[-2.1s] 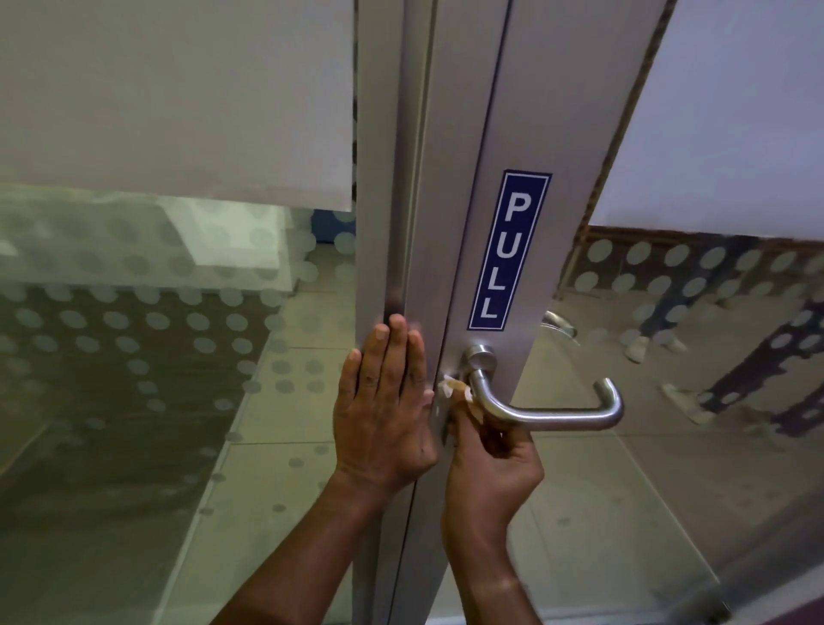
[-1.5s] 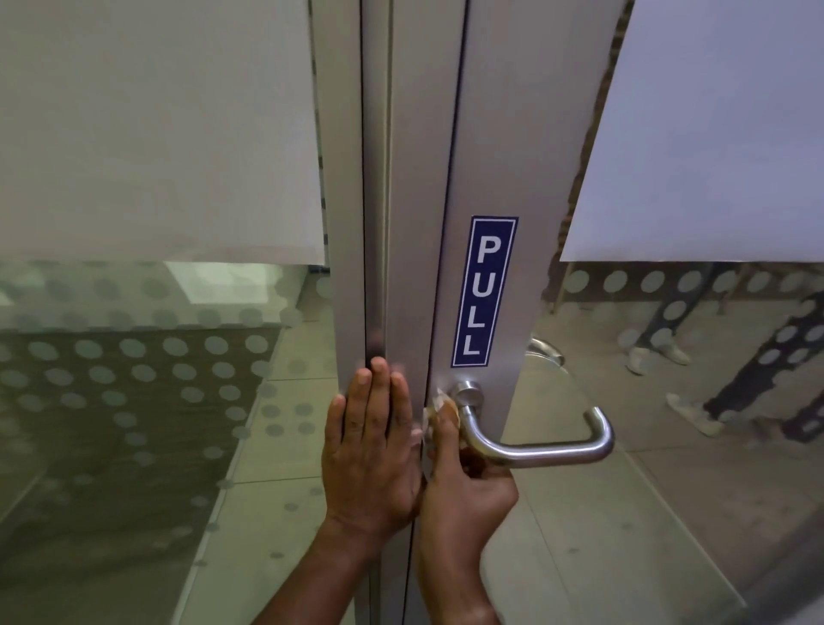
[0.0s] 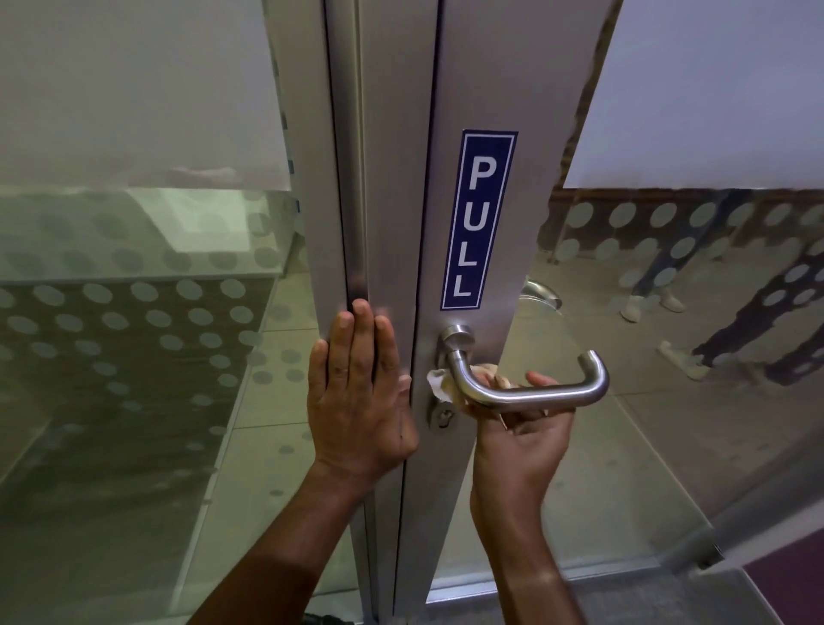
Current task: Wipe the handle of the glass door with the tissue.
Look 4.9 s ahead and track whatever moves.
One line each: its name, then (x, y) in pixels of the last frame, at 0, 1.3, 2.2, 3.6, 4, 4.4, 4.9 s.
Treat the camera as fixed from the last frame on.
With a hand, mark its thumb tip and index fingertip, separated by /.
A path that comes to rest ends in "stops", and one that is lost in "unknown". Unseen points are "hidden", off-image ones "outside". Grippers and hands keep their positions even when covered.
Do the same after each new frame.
crumpled stained tissue: (456, 385) (458, 379) (476, 338) (467, 345) hidden hidden hidden
right hand: (473, 391)/(514, 370) (462, 363)/(478, 338) (485, 349)/(472, 327) (462, 349)/(460, 351) (431, 392)/(442, 368) (427, 392)/(439, 375) (437, 407)/(442, 398)

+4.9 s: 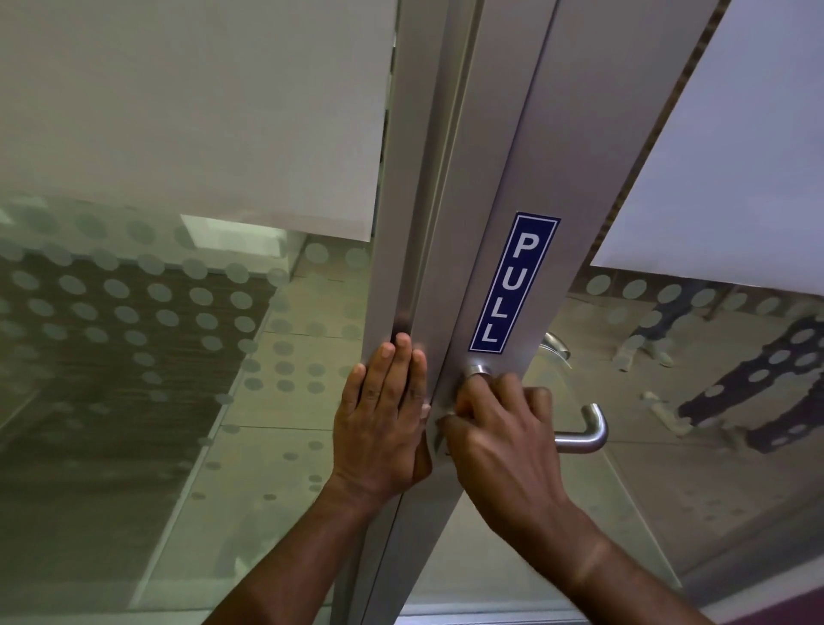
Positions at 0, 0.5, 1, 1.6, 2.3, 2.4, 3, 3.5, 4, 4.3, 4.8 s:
crumpled stained tissue: hidden (530, 472) (476, 388) (488, 400) (616, 463) (573, 465) (478, 427) (485, 430) (615, 420) (702, 413) (467, 373)
right hand: (451, 437)/(457, 429) (552, 471)/(531, 443) (467, 403)/(471, 378) (468, 434)/(467, 427) (596, 465)/(606, 445) (549, 472)/(562, 452) (468, 451)/(472, 413) (468, 464)/(477, 418) unknown

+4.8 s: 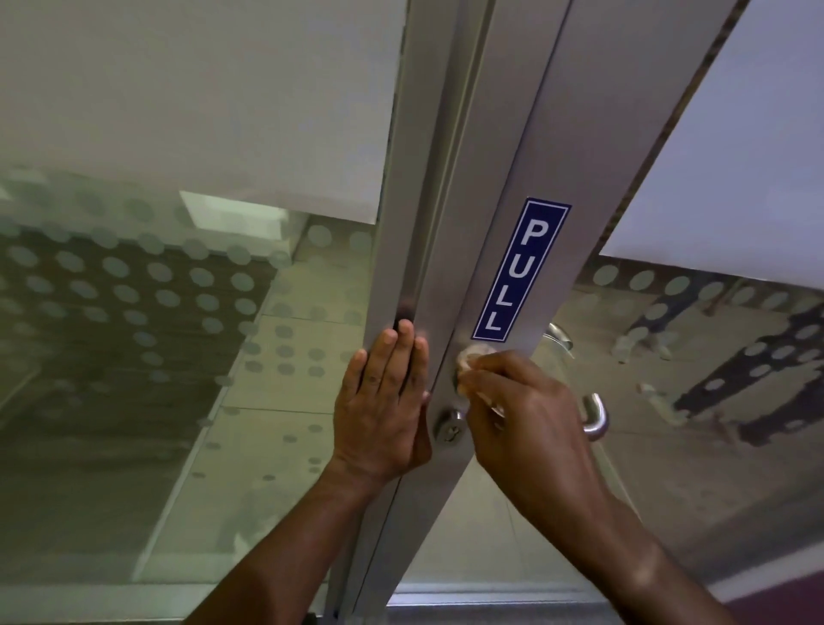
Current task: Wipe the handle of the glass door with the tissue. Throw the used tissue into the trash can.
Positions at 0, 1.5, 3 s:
crumpled stained tissue: (471, 361) (447, 452) outside
left hand: (425, 384)/(418, 331) (419, 406)/(404, 343) outside
right hand: (466, 402)/(459, 383) (462, 434)/(455, 409) outside

